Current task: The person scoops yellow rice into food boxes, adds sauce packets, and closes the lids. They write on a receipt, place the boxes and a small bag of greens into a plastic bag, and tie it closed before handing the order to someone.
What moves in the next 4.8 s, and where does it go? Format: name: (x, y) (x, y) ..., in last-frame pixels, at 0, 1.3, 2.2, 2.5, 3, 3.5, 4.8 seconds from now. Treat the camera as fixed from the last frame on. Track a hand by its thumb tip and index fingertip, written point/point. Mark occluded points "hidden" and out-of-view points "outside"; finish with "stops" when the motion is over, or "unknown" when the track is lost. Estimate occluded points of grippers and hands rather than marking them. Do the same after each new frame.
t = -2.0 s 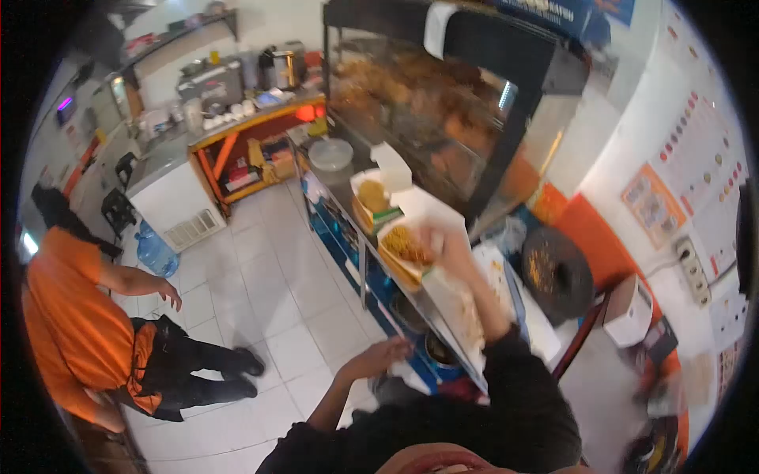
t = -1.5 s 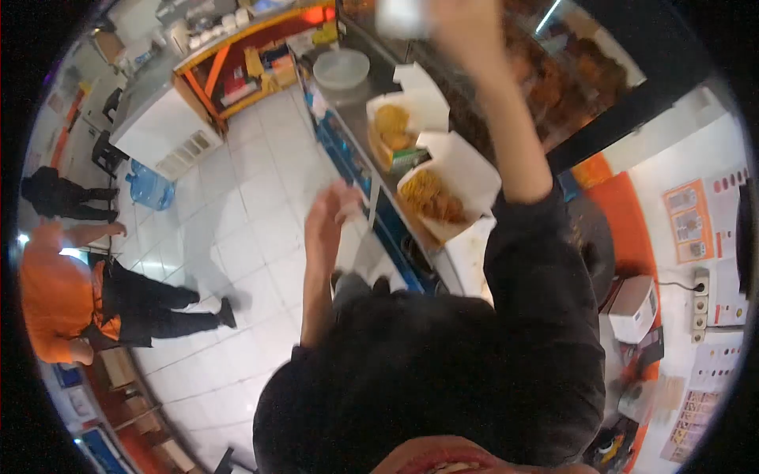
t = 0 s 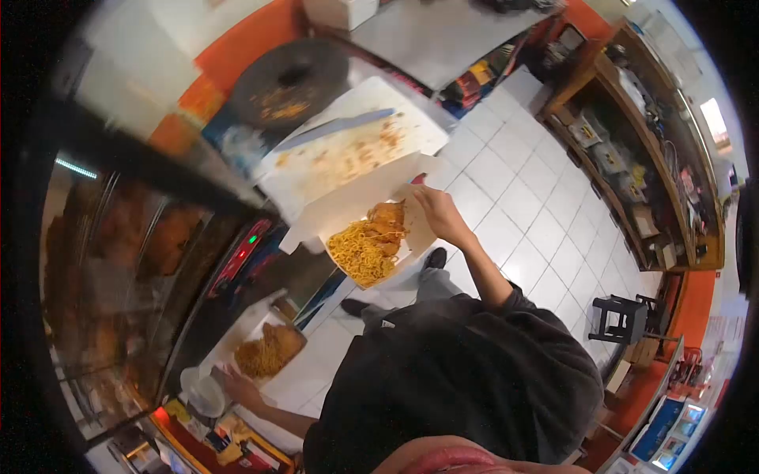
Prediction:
paper food box with noodles and chicken: (368, 241) (539, 65) (487, 9) stops
paper food box with noodles and chicken: (268, 350) (461, 19) outside stops
white paper receipt: hidden hidden outside (522, 18) (513, 20) stops
left hand: (230, 369)/(217, 364) (445, 9)/(441, 12) outside outside (508, 6)/(505, 5) (497, 8)/(489, 3) unknown
right hand: (417, 192)/(415, 190) (562, 59)/(558, 63) outside (528, 15)/(522, 11) (512, 15)/(506, 12) (514, 17)/(506, 10) unknown

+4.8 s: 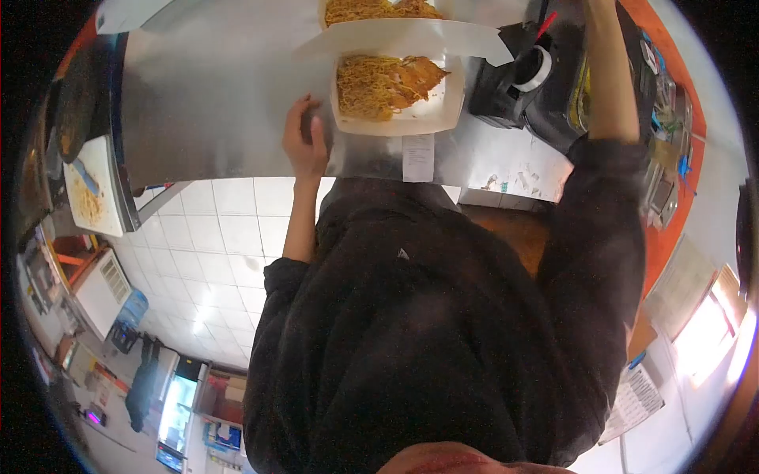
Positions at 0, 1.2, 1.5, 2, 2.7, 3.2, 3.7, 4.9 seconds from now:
black mesh food cover: (574, 89) (589, 63) (589, 63) (690, 101) (668, 42) stops
metal rice scoop: (593, 107) (593, 107) (593, 107) (592, 103) (602, 108) (570, 101) (572, 105) (438, 93)

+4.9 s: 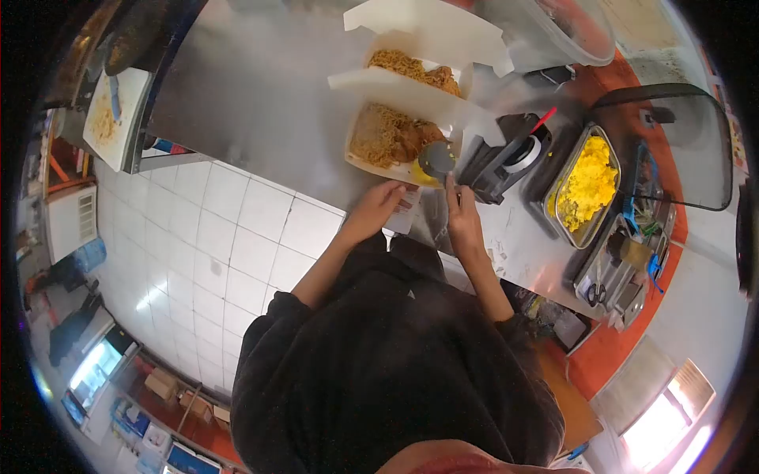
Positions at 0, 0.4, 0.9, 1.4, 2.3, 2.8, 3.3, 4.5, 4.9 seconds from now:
metal rice scoop: (436, 159) (556, 156) (599, 159) (573, 176) (555, 180) (544, 182) (571, 185) (566, 94) (572, 201)
left hand: (403, 191)/(412, 189) (418, 202)/(426, 208) (560, 222)/(556, 230) (560, 216)/(557, 226) (555, 218)/(552, 222) (558, 222)/(557, 228) (563, 213)/(559, 215) (447, 135)/(460, 97) (416, 163)/(425, 136)
right hand: (455, 206)/(452, 176) (557, 207)/(553, 190) (606, 193)/(608, 187) (588, 210)/(588, 201) (564, 231)/(564, 228) (580, 210)/(579, 218) (603, 227)/(594, 222) (570, 141)/(572, 124) (681, 176)/(699, 174)

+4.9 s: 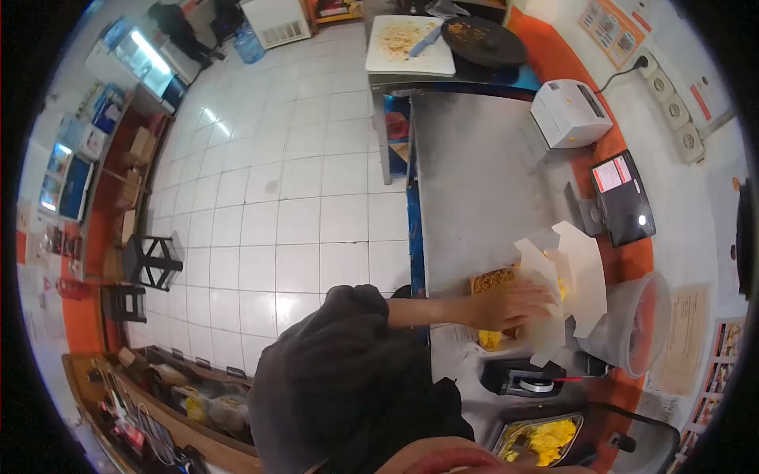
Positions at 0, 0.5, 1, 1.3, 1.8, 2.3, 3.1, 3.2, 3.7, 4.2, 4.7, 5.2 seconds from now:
black mesh food cover: (629, 441) (629, 441) (537, 466) (534, 449) stops
left hand: (528, 322)/(545, 316) (410, 364)/(424, 357) (443, 415)/(458, 416) (440, 432)/(452, 437) (427, 374)/(431, 377) (460, 280)/(455, 281) (541, 346)/(556, 337) (539, 335)/(550, 328) (374, 295)/(379, 284) (322, 341)/(326, 325) (328, 352)/(330, 343) (344, 348)/(346, 340)

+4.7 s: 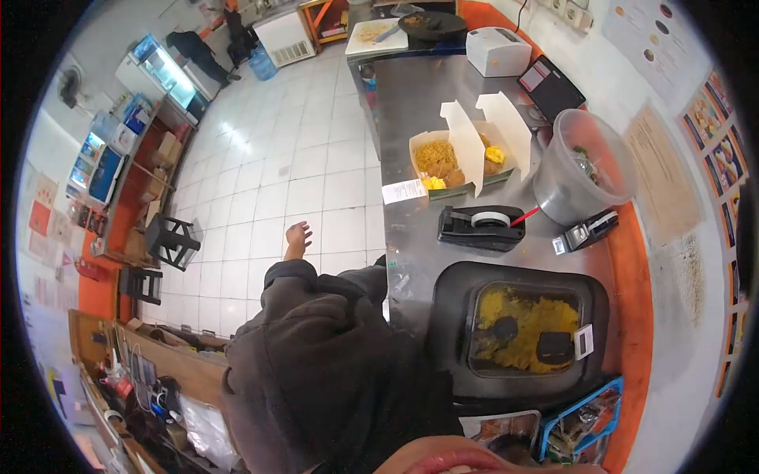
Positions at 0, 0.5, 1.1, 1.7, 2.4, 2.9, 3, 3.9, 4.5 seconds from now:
paper food box with noodles and chicken: (439, 164) (439, 164) (439, 164) (439, 164) (439, 164) (437, 147) (435, 147) (438, 162) (438, 162)
green and orange sauce packet: hidden hidden hidden hidden (460, 244) (502, 163) (488, 155) (478, 151) (478, 151)
left hand: (302, 222)/(306, 219) (314, 214)/(318, 213) (321, 221)/(327, 219) (438, 186)/(454, 189) (428, 155)/(441, 151) (437, 121)/(449, 112) (434, 117)/(444, 112) (406, 129)/(411, 128) (418, 166)/(422, 176)

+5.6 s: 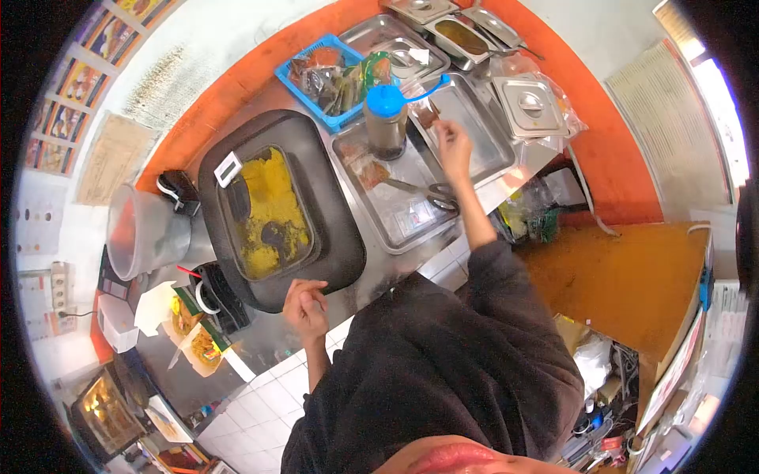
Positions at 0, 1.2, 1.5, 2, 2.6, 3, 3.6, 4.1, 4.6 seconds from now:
small clear plastic bag: hidden hidden hidden hidden (533, 149) (538, 157) (511, 147) (540, 72) (543, 70)
left hand: (303, 291)/(320, 286) (432, 280)/(425, 291) (472, 331)/(460, 341) (476, 301)/(482, 304) (501, 214)/(508, 215) (467, 163)/(475, 162) (495, 158)/(493, 155) (542, 96)/(538, 96) (544, 78)/(540, 85)
right hand: (436, 130)/(436, 126) (508, 340)/(508, 334) (481, 385)/(486, 379) (493, 345)/(494, 340) (527, 154)/(538, 153) (538, 156)/(542, 162) (524, 150)/(522, 136) (556, 90)/(551, 94) (555, 83)/(549, 83)

